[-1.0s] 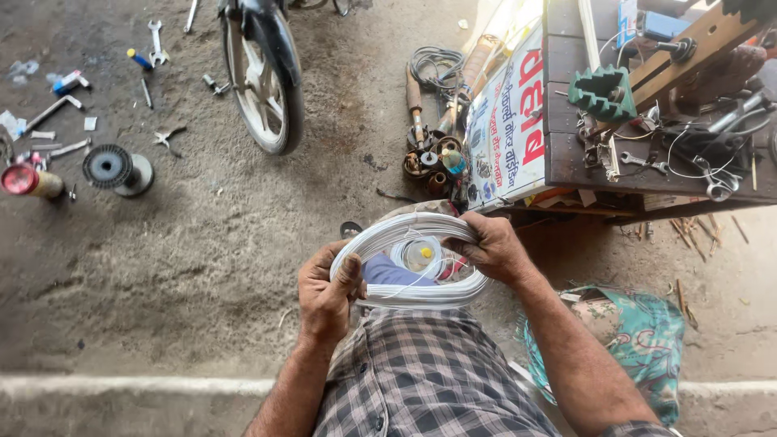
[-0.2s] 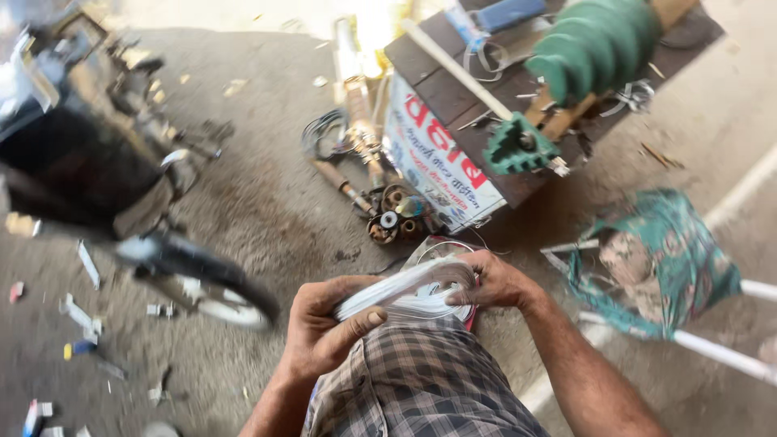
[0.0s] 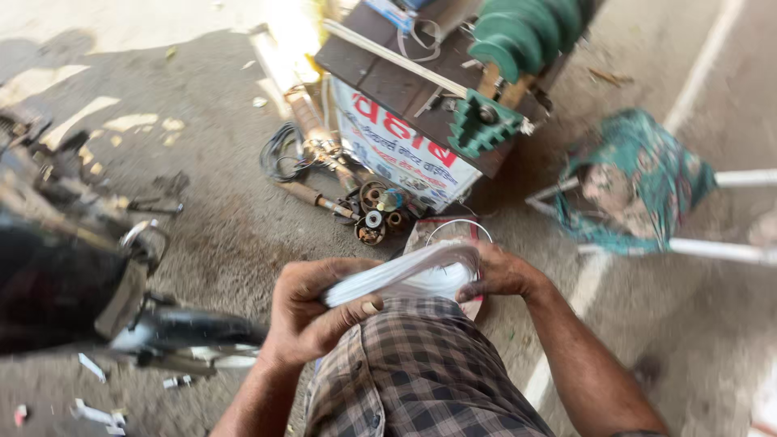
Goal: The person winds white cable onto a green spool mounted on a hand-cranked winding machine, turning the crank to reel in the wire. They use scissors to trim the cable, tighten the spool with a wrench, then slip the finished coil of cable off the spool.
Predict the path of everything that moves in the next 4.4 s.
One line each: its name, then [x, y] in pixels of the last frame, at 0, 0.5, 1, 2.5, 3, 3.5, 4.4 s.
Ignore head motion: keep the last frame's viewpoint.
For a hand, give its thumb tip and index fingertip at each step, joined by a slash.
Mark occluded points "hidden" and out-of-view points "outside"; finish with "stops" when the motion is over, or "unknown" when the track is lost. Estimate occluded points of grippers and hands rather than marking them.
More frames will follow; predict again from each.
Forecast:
bundled coil of white cable: [407, 274] [416, 233] [665, 262] hidden hidden outside outside
left hand: [377, 309]/[379, 273] [340, 220]/[367, 197] [571, 236]/[699, 130] unknown
right hand: [454, 304]/[434, 250] [481, 287]/[500, 259] [564, 289]/[602, 275] unknown

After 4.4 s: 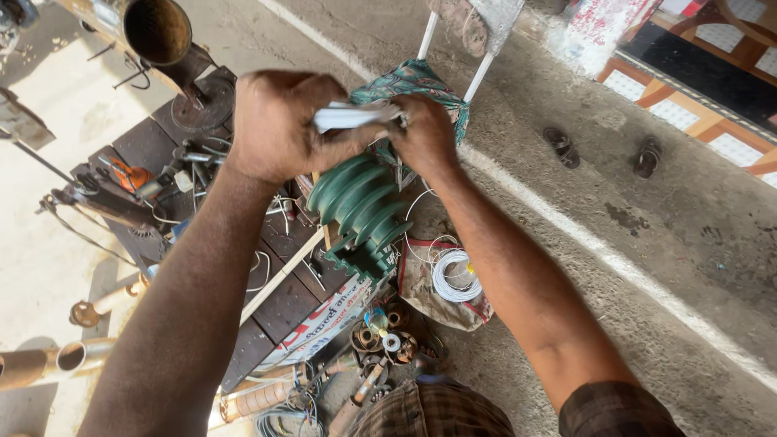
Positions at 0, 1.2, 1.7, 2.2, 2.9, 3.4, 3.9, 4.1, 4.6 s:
bundled coil of white cable: [357, 118] hidden hidden [373, 141] [334, 130] [348, 121] [348, 121] [359, 118] [358, 119]
right hand: [379, 120]/[387, 100] [420, 183]/[414, 173] [426, 218]/[423, 213] [404, 228]/[401, 222] [342, 279]/[342, 278] [318, 245]/[336, 257] [410, 203]/[407, 204] [361, 248]/[365, 243] [314, 265]/[316, 275]

